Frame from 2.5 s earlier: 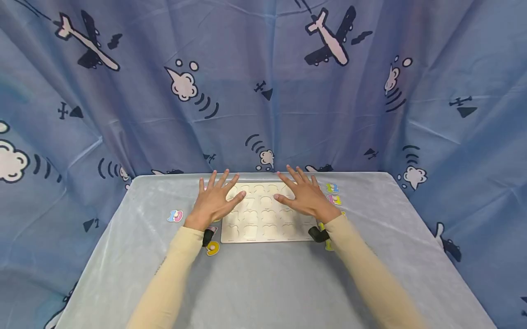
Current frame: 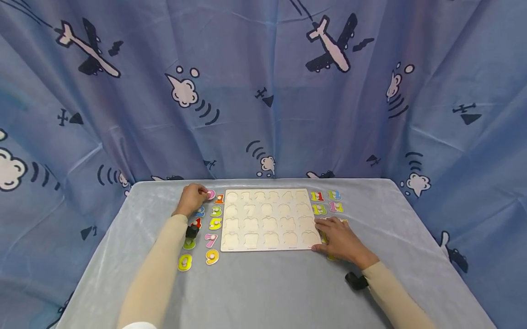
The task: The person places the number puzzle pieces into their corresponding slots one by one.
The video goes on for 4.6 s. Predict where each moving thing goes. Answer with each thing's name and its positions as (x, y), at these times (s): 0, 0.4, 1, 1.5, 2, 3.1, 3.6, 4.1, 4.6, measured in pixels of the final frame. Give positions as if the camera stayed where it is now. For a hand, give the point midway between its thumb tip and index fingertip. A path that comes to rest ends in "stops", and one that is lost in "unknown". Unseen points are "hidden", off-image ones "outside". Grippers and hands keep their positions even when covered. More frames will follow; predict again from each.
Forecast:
pink number 0 puzzle piece: (211, 195) (224, 194) (232, 195) stops
orange number 1 puzzle piece: (220, 199) (220, 199) hidden hidden hidden (220, 197) (240, 195) (245, 197) (246, 196)
left hand: (219, 194) (232, 193) (241, 195) (242, 197) (233, 194) (228, 196) (250, 193) (255, 196) (257, 196)

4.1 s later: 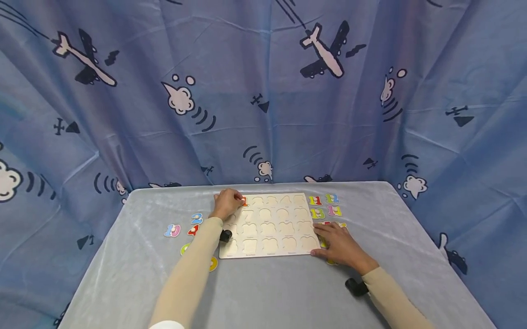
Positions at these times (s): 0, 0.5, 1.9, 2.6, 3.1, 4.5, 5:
blue number 2 puzzle piece: (197, 218) (197, 218) (197, 218) (197, 218) (199, 218) (252, 199) (257, 200)
left hand: (253, 201) (255, 201) (225, 197) (207, 215) (207, 217) (261, 198) (265, 199)

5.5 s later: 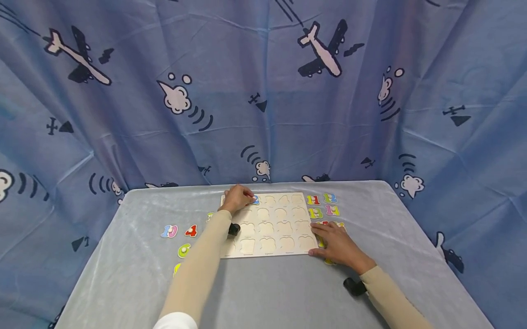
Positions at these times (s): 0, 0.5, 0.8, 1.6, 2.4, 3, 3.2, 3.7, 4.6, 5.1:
green number 3 puzzle piece: (210, 217) (210, 217) (210, 217) (210, 217) (210, 217) (213, 219) (213, 218) (226, 209) (263, 202) (269, 202)
left hand: (263, 198) (266, 199) (265, 200) (261, 193) (225, 204) (222, 215) (222, 214) (236, 206) (272, 199) (278, 199)

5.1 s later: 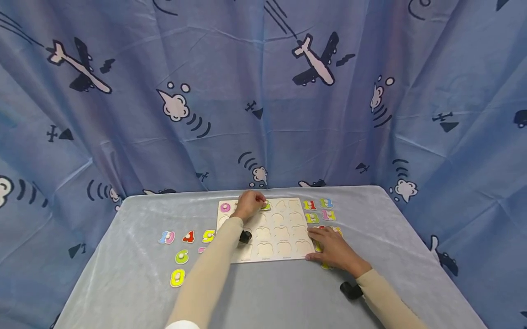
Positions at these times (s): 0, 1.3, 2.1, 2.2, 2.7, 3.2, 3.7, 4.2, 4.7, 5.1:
red number 4 puzzle piece: (189, 238) (189, 238) (189, 238) (189, 238) (189, 238) (189, 236) (192, 232) (215, 219) (245, 207) (264, 204)
left hand: (275, 203) (263, 195) (220, 207) (215, 210) (200, 226) (198, 235) (200, 231) (224, 218) (253, 207) (272, 203)

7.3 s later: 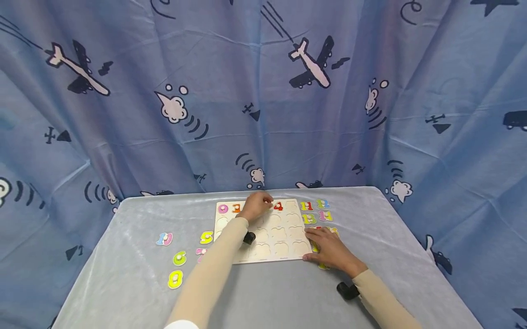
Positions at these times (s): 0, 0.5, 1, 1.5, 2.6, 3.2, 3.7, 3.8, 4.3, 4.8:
yellow number 5 puzzle piece: (207, 238) (207, 238) (207, 238) (207, 238) (208, 236) (207, 237) (218, 226) (222, 224) (243, 214) (264, 209)
left hand: (281, 202) (268, 202) (247, 208) (222, 216) (215, 235) (217, 234) (229, 224) (233, 222) (254, 212) (273, 206)

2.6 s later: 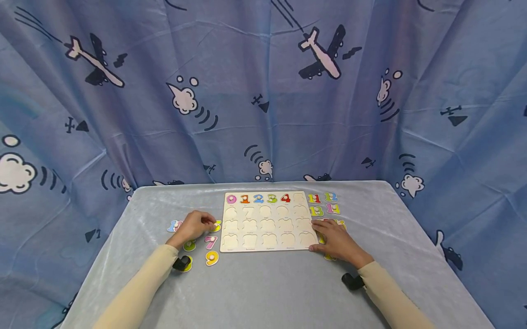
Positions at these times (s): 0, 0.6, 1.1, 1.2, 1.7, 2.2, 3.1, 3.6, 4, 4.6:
yellow number 5 puzzle piece: (217, 226) (216, 226) (227, 217) (230, 214) (251, 205) (271, 201) (294, 199) (299, 199) stops
left hand: (224, 225) (225, 224) (237, 214) (241, 213) (261, 204) (281, 198) (304, 197) (307, 197) (308, 196) (294, 192)

